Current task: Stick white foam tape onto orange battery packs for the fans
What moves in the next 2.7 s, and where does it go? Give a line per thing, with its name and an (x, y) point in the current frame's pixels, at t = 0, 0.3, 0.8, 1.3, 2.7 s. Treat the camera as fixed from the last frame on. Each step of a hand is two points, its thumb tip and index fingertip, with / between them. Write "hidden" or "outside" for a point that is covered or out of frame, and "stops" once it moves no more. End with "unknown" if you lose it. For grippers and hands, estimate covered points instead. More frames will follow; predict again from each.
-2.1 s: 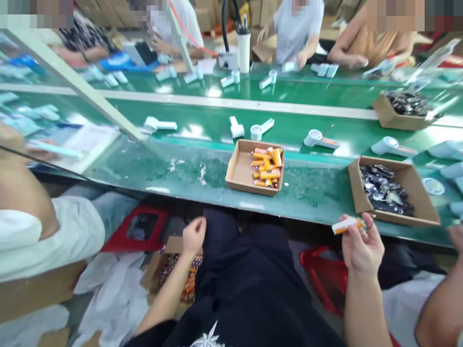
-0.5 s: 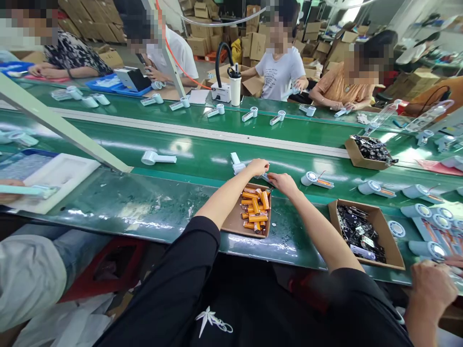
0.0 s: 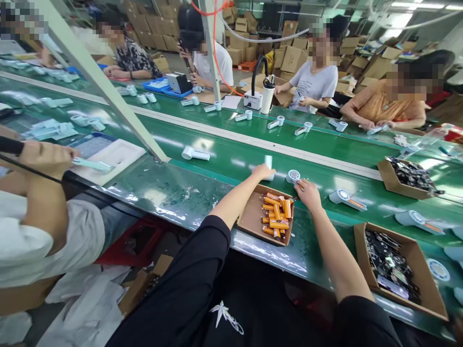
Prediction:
light blue fan housing: (295, 179) (288, 172) stops
light blue fan housing: (268, 167) (243, 163) (209, 157) (202, 169) (191, 170)
light blue fan housing: (194, 153) (194, 153) (198, 160) (200, 174) (186, 178)
right hand: (297, 185)/(296, 182) (316, 225)/(317, 220) (320, 238)/(323, 233) (316, 238)/(317, 232) (318, 237)/(319, 236)

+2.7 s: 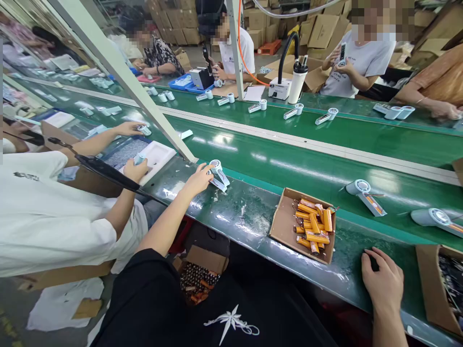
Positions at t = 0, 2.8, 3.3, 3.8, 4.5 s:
white foam tape roll: hidden hidden outside outside (249, 298)
clear plastic wrapper with red label: hidden hidden outside outside (243, 284)
light blue fan housing: (219, 172) hidden hidden hidden (240, 191)
light blue fan housing: (216, 180) hidden hidden hidden (240, 202)

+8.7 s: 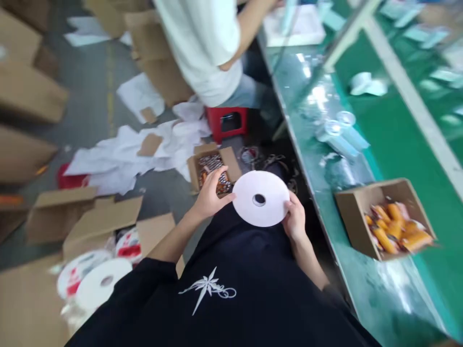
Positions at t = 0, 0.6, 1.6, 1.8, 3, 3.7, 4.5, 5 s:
white foam tape roll: (260, 199) (298, 226) (292, 215) (293, 214) (290, 214) (289, 213) (289, 215) (292, 189)
left hand: (238, 192)/(229, 168) (295, 226)/(290, 225) (292, 215)/(284, 214) (293, 213)/(284, 213) (288, 215)/(280, 213) (288, 212)/(281, 210) (288, 214)/(280, 212) (293, 175)/(318, 163)
right hand: (286, 199)/(282, 189) (315, 239)/(321, 231) (300, 219)/(295, 220) (302, 218)/(295, 218) (299, 218)/(294, 219) (295, 219)/(294, 221) (294, 219)/(295, 221) (316, 248)/(311, 254)

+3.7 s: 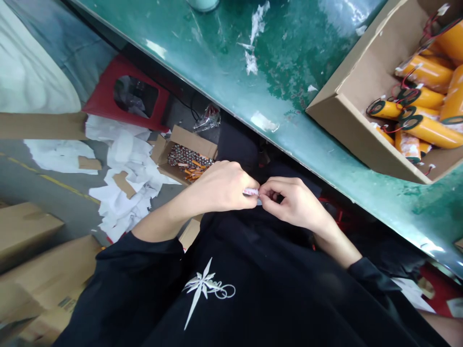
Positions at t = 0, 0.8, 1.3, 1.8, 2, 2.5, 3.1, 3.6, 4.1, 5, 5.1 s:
white foam tape roll: (252, 195) (254, 195) (206, 195) (271, 193) (265, 196) (261, 196) (269, 202) (263, 196) (265, 217) (271, 216) (271, 215)
orange battery pack: hidden hidden hidden outside outside (347, 200) (313, 194) (326, 197) outside (363, 226) (343, 217)
left hand: (252, 193)/(240, 199) (253, 195)/(243, 200) (177, 188)/(177, 138) (277, 189)/(283, 167) (269, 187)/(275, 169) (276, 189)/(282, 174) (294, 202)/(291, 199) (280, 186)/(286, 173) (283, 212)/(294, 191) (301, 228)/(287, 215) (302, 226)/(284, 214)
right hand: (264, 197)/(262, 203) (264, 195)/(265, 199) (307, 213)/(306, 219) (418, 124)/(410, 126) unknown

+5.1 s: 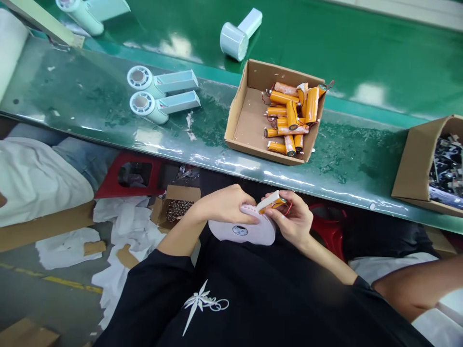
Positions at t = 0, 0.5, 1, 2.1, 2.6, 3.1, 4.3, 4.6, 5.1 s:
white foam tape roll: (242, 226) (233, 209) (248, 136) (248, 136) (248, 136) (248, 136) (162, 103) (197, 117) (217, 134)
orange battery pack: (273, 202) (411, 174) (385, 176) (344, 23) (318, 57) (378, 48) outside stops
orange battery pack: hidden hidden hidden hidden hidden hidden (292, 105) (290, 106) (284, 80)
light blue fan housing: (239, 35) (239, 35) (260, 27) (310, 63) (309, 59) (375, 33) outside stops
left hand: (258, 222)/(245, 219) (236, 209)/(239, 186) (268, 27)/(253, 15) (319, 56)/(316, 63) (334, 56)/(331, 52) (161, 10)/(168, 22) (188, 148)/(170, 114) (201, 151)/(195, 119) (195, 154)/(222, 143)
right hand: (264, 214)/(275, 196) (394, 175)/(434, 148) (355, 180)/(360, 168) (326, 60)/(330, 43) (308, 81)/(311, 81) (356, 65)/(360, 69) (261, 189)/(261, 195) (296, 117)/(278, 115) (274, 106)/(290, 121)

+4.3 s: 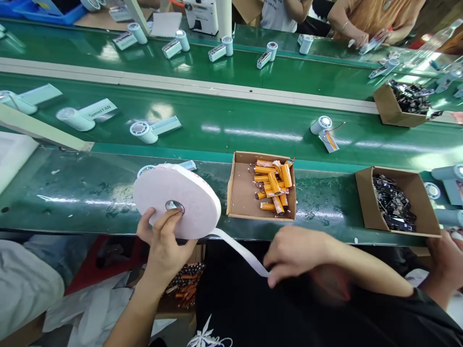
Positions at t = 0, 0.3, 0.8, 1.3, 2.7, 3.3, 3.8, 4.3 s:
white foam tape roll: (176, 201) (203, 202) (220, 211) (229, 209) (200, 155) (221, 167) (257, 197) (257, 197)
orange battery pack: (273, 181) (272, 180) (269, 192) (288, 188) (331, 192) (325, 194) (323, 189) (277, 121)
light blue fan housing: (153, 129) (153, 129) (153, 129) (153, 129) (153, 129) (153, 129) (206, 126) (259, 131)
left hand: (195, 227)/(186, 212) (206, 227)/(206, 211) (203, 232)/(227, 222) (222, 239)/(242, 228) (209, 172)/(206, 156) (235, 190)/(233, 167) (210, 137)/(206, 135) (250, 140)/(250, 140)
right hand: (267, 258)/(267, 261) (278, 184)/(264, 185) (266, 206)/(278, 207) (287, 181)/(285, 175) (328, 194)/(334, 183) (323, 197)/(326, 186) (322, 194)/(328, 183) (272, 123)/(276, 115)

